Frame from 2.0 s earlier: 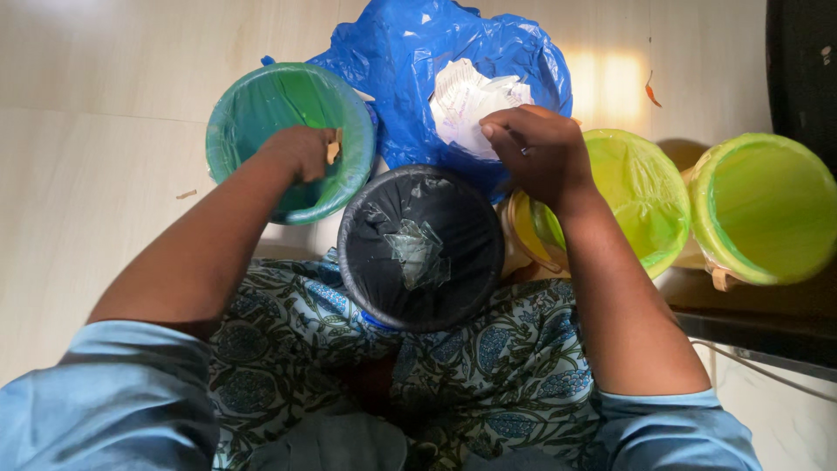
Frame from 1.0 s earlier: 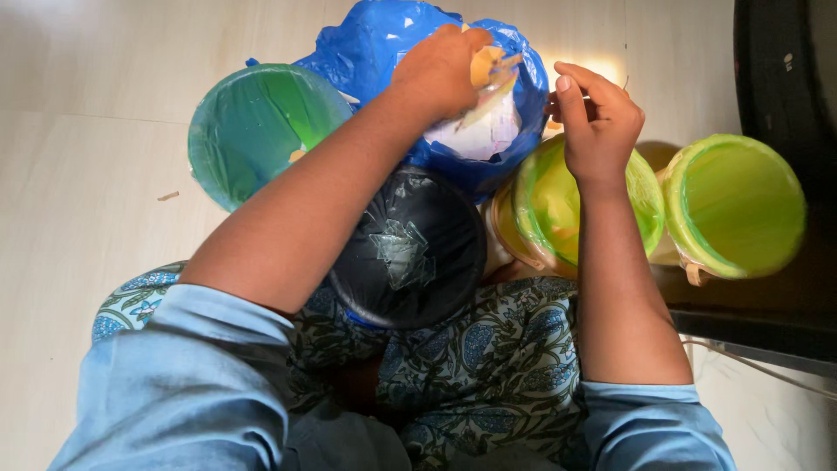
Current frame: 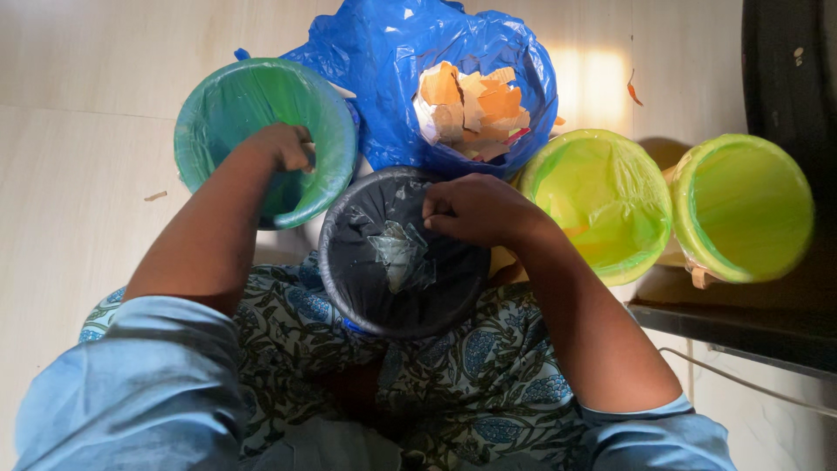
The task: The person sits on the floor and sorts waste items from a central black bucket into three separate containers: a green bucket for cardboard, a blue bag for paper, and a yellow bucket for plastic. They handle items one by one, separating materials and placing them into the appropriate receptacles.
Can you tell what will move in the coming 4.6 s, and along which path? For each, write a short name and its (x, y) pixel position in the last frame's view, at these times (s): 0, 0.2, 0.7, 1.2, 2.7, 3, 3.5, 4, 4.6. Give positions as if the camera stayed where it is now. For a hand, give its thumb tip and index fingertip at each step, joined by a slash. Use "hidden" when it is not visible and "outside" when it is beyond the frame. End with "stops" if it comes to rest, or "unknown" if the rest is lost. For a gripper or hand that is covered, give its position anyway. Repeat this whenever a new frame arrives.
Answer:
small brown cardboard scrap: hidden hidden (294, 148) (473, 93) hidden hidden hidden hidden hidden
left hand: (308, 171)/(312, 143) (309, 175)/(319, 155) (279, 142)/(288, 128) (467, 69)/(451, 17) (312, 132)/(310, 126) (339, 200)/(332, 179) (362, 225)/(356, 188) (363, 232)/(360, 189) (358, 228)/(362, 183)
right hand: (433, 225)/(431, 216) (431, 224)/(428, 215) (440, 216)/(438, 213) (436, 221)/(428, 210) (419, 291)/(386, 225) (414, 280)/(386, 230) (410, 284)/(392, 252) (406, 297)/(376, 267) (405, 268)/(390, 256)

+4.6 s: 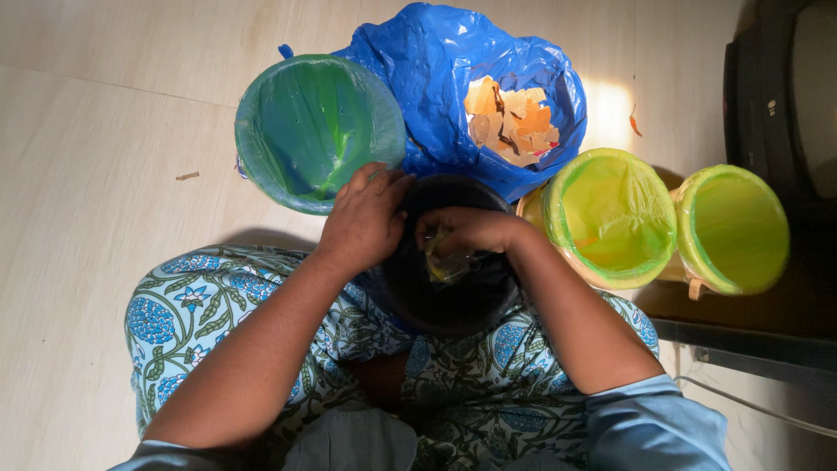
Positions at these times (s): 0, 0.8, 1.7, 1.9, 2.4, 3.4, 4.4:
bunch of clear plastic pieces: (445, 256) (538, 98) (575, 93) (571, 91) hidden hidden hidden
right hand: (436, 261)/(420, 248) (530, 96)/(544, 79) (563, 95)/(563, 80) (570, 94)/(565, 81) (527, 155)/(518, 152) (435, 285)/(427, 263) (437, 302)/(431, 285)

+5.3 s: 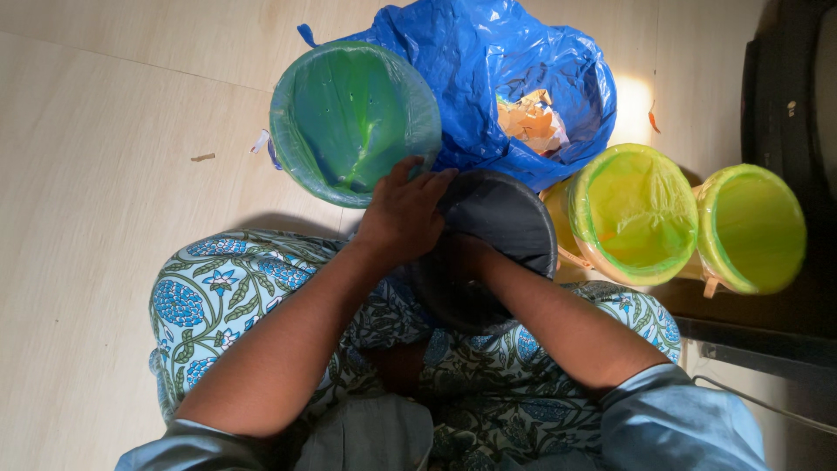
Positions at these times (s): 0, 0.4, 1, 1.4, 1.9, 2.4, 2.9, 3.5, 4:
clear plastic scraps: hidden hidden (618, 120) (555, 118) hidden hidden hidden hidden hidden
small clear plastic piece: hidden hidden hidden hidden hidden hidden hidden (467, 269) (576, 141)
left hand: (433, 212)/(450, 169) (433, 211)/(450, 166) (433, 213)/(453, 165) (430, 214)/(452, 165) (431, 214)/(451, 166) (436, 217)/(452, 172) (446, 215)/(446, 173) (446, 205)/(443, 181) (445, 200)/(440, 169)
right hand: (448, 277)/(438, 264) (455, 272)/(456, 262) (640, 100)/(631, 95) (653, 105)/(635, 77) (454, 278)/(445, 266) (433, 272)/(431, 255) (444, 278)/(436, 261) (463, 263)/(445, 246) (594, 128)/(588, 116)

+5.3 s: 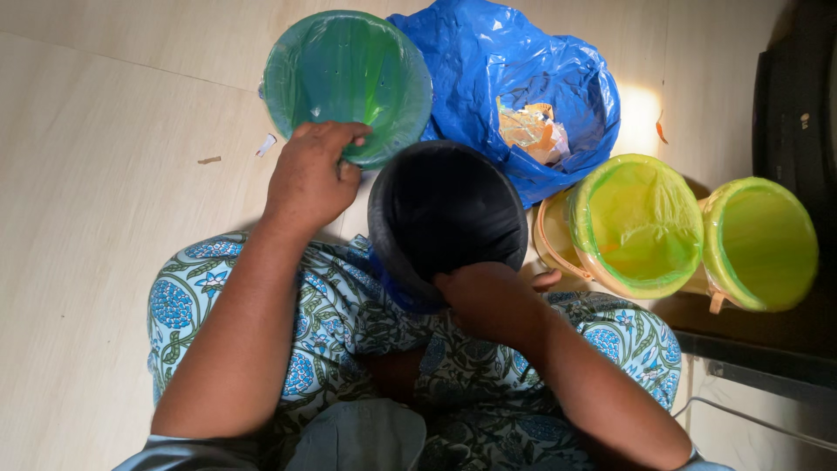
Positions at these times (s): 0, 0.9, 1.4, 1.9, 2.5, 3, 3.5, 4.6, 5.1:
blue bucket with green liner: (348, 89) (379, 71) (328, 57) (348, 78) (359, 78) (361, 92) stops
blue bucket with black liner: (447, 222) (686, 126) (618, 145) (480, 224) (454, 219) (459, 227) stops
yellow bucket with lime liner: (632, 226) (632, 226) (632, 226) (632, 226) (632, 226) (632, 226) (669, 217) (753, 224) (658, 224)
left hand: (347, 167)/(363, 131) (266, 80)/(294, 78) (217, 67)/(243, 68) (379, 117)/(364, 103) (391, 145)/(382, 132) (393, 187)/(400, 141) (405, 188)/(406, 118) (410, 181)/(429, 124) (411, 180)/(428, 123)
right hand: (457, 307)/(446, 288) (800, 219)/(797, 178) (728, 236)/(729, 182) (486, 334)/(479, 299) (440, 304)/(437, 291) (597, 240)/(625, 210) (613, 251)/(632, 244) outside (644, 240)/(675, 220)

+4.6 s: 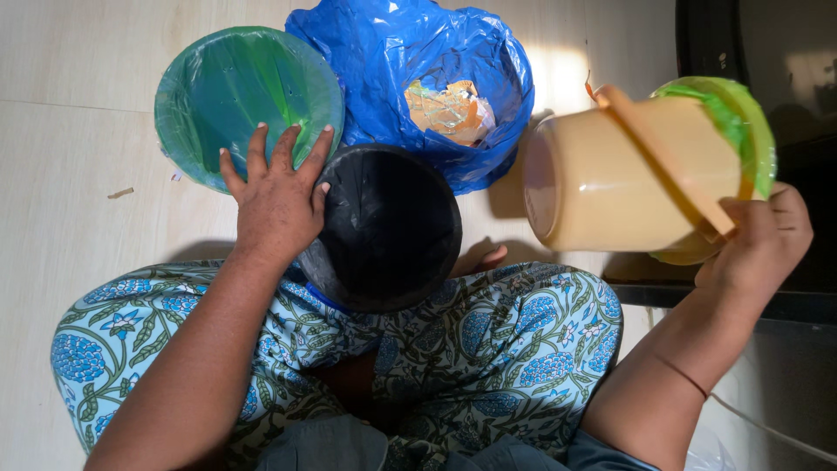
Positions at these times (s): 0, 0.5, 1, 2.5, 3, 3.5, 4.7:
yellow bucket with lime liner: (647, 177) (566, 191) stops
yellow bucket with lime liner: (686, 186) (686, 186) (686, 186) (776, 127) (772, 118) (783, 117) (733, 148)
right hand: (742, 204)/(737, 191) (559, 209)/(583, 185) (508, 238)/(529, 211) (721, 183)/(744, 179) (747, 196)/(736, 173) (745, 185)/(761, 170) (690, 194)/(707, 190)

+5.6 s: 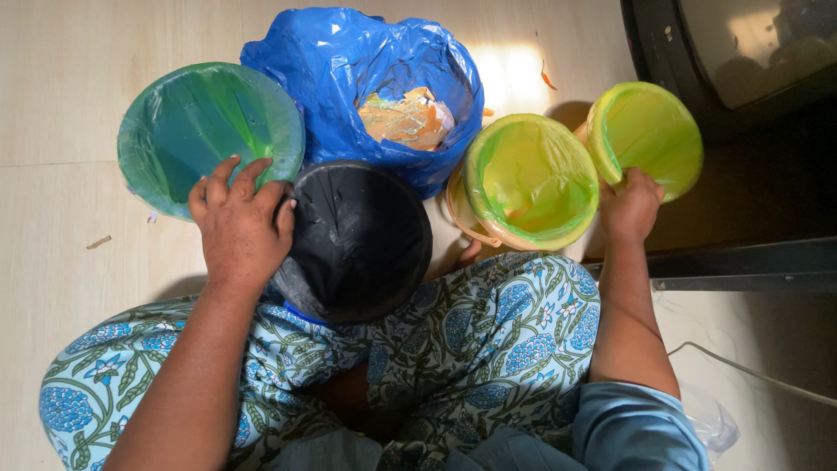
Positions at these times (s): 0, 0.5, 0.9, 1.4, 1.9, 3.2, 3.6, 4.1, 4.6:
blue bucket with green liner: (211, 141) (211, 141) (191, 141) (186, 148) (173, 166) (203, 159) stops
yellow bucket with lime liner: (528, 182) (528, 182) (526, 174) (523, 180) (494, 184) (409, 190) stops
yellow bucket with lime liner: (642, 141) (645, 146) (636, 150) (631, 162) (603, 169) (535, 179) stops
crumpled clear plastic pieces: hidden hidden hidden hidden hidden (375, 127) (390, 123) (388, 130) (347, 225)
left hand: (290, 206)/(286, 191) (296, 218)/(272, 187) (288, 206)/(270, 191) (289, 206)/(278, 188) (294, 208)/(277, 187) (300, 201)/(270, 166) (297, 201)/(267, 166) (306, 204)/(293, 175) (326, 207)/(378, 226)
right hand: (600, 180)/(623, 176) (603, 177)/(625, 178) (580, 177)/(610, 163) (572, 176)/(601, 147) (541, 179)/(580, 136) (385, 140)/(351, 113) (395, 142)/(388, 125) (415, 142)/(395, 120) (362, 252)/(348, 220)

